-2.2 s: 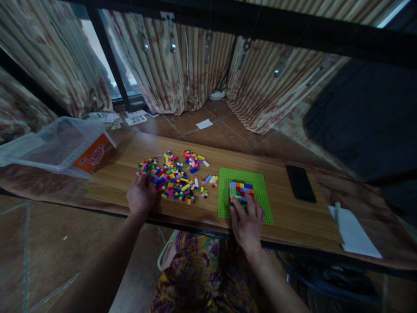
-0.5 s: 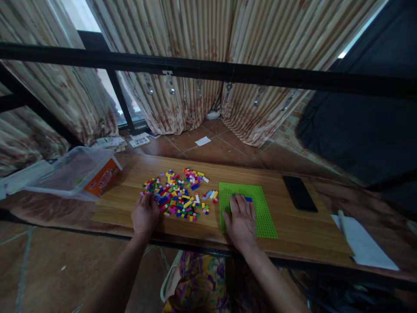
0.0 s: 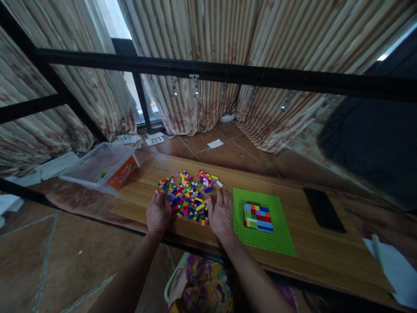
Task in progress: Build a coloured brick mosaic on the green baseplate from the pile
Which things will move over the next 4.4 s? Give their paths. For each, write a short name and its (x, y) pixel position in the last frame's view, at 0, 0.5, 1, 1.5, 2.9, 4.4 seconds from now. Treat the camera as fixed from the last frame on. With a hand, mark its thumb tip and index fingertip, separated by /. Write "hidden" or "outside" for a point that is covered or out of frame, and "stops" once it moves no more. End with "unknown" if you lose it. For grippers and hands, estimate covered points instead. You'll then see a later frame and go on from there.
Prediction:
left hand: (166, 197)/(169, 195) (166, 199)/(169, 196) (167, 199)/(170, 196) (167, 199)/(170, 196) (174, 204)/(175, 200) (173, 200)/(175, 197)
right hand: (208, 199)/(217, 188) (205, 181)/(209, 173) (198, 175)/(195, 171) (196, 185)/(193, 182) (232, 292)/(223, 291) (242, 305)/(232, 303)

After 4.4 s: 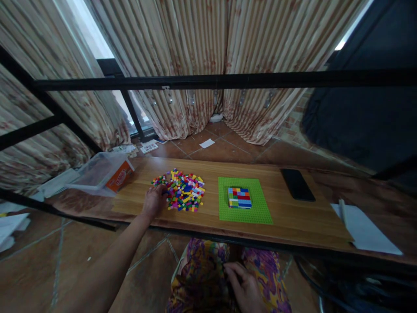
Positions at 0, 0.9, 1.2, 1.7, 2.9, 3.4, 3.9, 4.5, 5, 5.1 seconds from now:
blue brick: hidden (222, 218) (227, 212) (231, 190) (231, 191) (231, 190) (231, 190) (231, 190) (241, 186) (243, 186)
left hand: (166, 195)/(168, 192) (222, 217)/(221, 213) (225, 216)/(224, 211) (223, 200)/(225, 194) (234, 204)/(231, 194) (232, 204)/(230, 193) (234, 208)/(233, 193) (228, 210)/(229, 197) (162, 204)/(162, 198) (153, 200)/(151, 195)
right hand: (227, 269)/(222, 270) (222, 229)/(223, 211) (228, 220)/(227, 206) (233, 195)/(231, 190) (233, 196)/(229, 191) (233, 197)/(228, 192) (233, 196)/(230, 196) (236, 200)/(232, 186) (239, 204)/(247, 189) (236, 200)/(250, 188)

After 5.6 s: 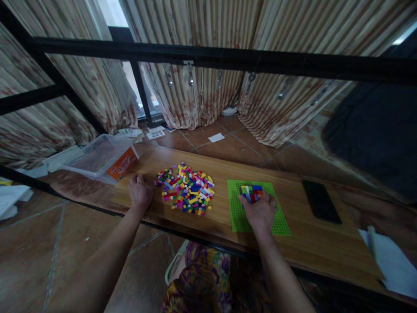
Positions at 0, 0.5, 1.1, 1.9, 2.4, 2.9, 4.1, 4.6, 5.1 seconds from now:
green baseplate with brick mosaic: (257, 206) (248, 203) stops
right hand: (241, 195)/(263, 191) (241, 198)/(245, 190) (209, 187)/(205, 183) (253, 198)/(252, 193) (260, 190)/(259, 189) (258, 190)/(256, 188) (248, 185)/(245, 185) (248, 185)/(244, 186) (216, 200)/(212, 199)

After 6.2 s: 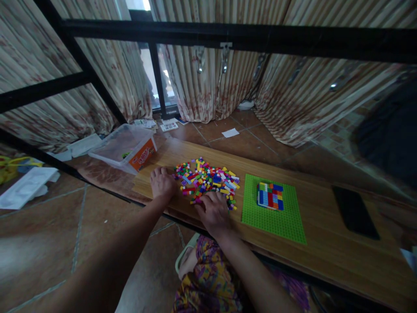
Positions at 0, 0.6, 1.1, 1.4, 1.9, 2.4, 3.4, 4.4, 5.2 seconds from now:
small orange brick: hidden hidden hidden hidden hidden (210, 207) hidden outside (287, 227)
left hand: (170, 175)/(167, 171) (169, 174)/(167, 171) (170, 175)/(167, 171) (170, 175)/(167, 171) (170, 175)/(167, 171) (169, 174)/(167, 170) (257, 308)/outside outside (209, 200)/(203, 200)
right hand: (198, 203)/(199, 203) (211, 200)/(208, 201) (199, 199)/(198, 194) (210, 198)/(206, 194) (206, 197)/(202, 194) (213, 208)/(207, 208) (255, 305)/(244, 291) outside (287, 230)/(281, 223)

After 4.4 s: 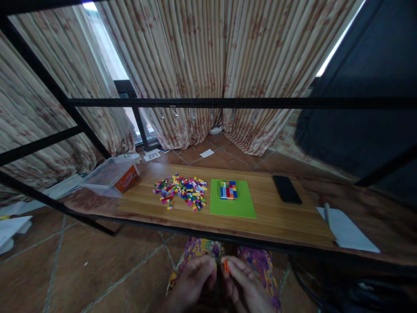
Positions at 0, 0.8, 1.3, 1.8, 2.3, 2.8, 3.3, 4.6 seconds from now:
small orange brick: (226, 266) (232, 204) (228, 180) stops
left hand: (213, 256)/(210, 282) (185, 204)/(181, 206) (182, 204)/(179, 210) (176, 202)/(174, 207) (171, 203)/(169, 206) (163, 208)/(162, 210) (172, 206)/(171, 206) (155, 198)/(156, 191)
right hand: (229, 262)/(223, 263) (231, 205)/(232, 204) (229, 181)/(226, 182) (228, 184)/(227, 187) (228, 184)/(228, 187) (234, 181)/(232, 177) (215, 220)/(211, 217) (199, 204)/(194, 202)

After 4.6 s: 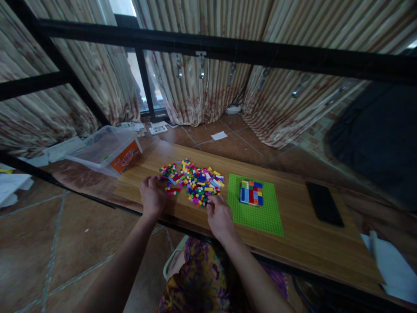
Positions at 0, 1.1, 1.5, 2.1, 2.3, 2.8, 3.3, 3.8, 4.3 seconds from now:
yellow brick: hidden (226, 199) (265, 201) (261, 189) (258, 187) stops
left hand: (158, 187)/(159, 177) (162, 181)/(162, 175) stops
right hand: (211, 205)/(206, 200) (229, 202)/(226, 200) (268, 205)/(266, 203) (266, 192)/(263, 191) (264, 189)/(258, 189) (262, 188)/(258, 188) (260, 185)/(260, 183) (258, 183)/(258, 181) (256, 183)/(256, 182)

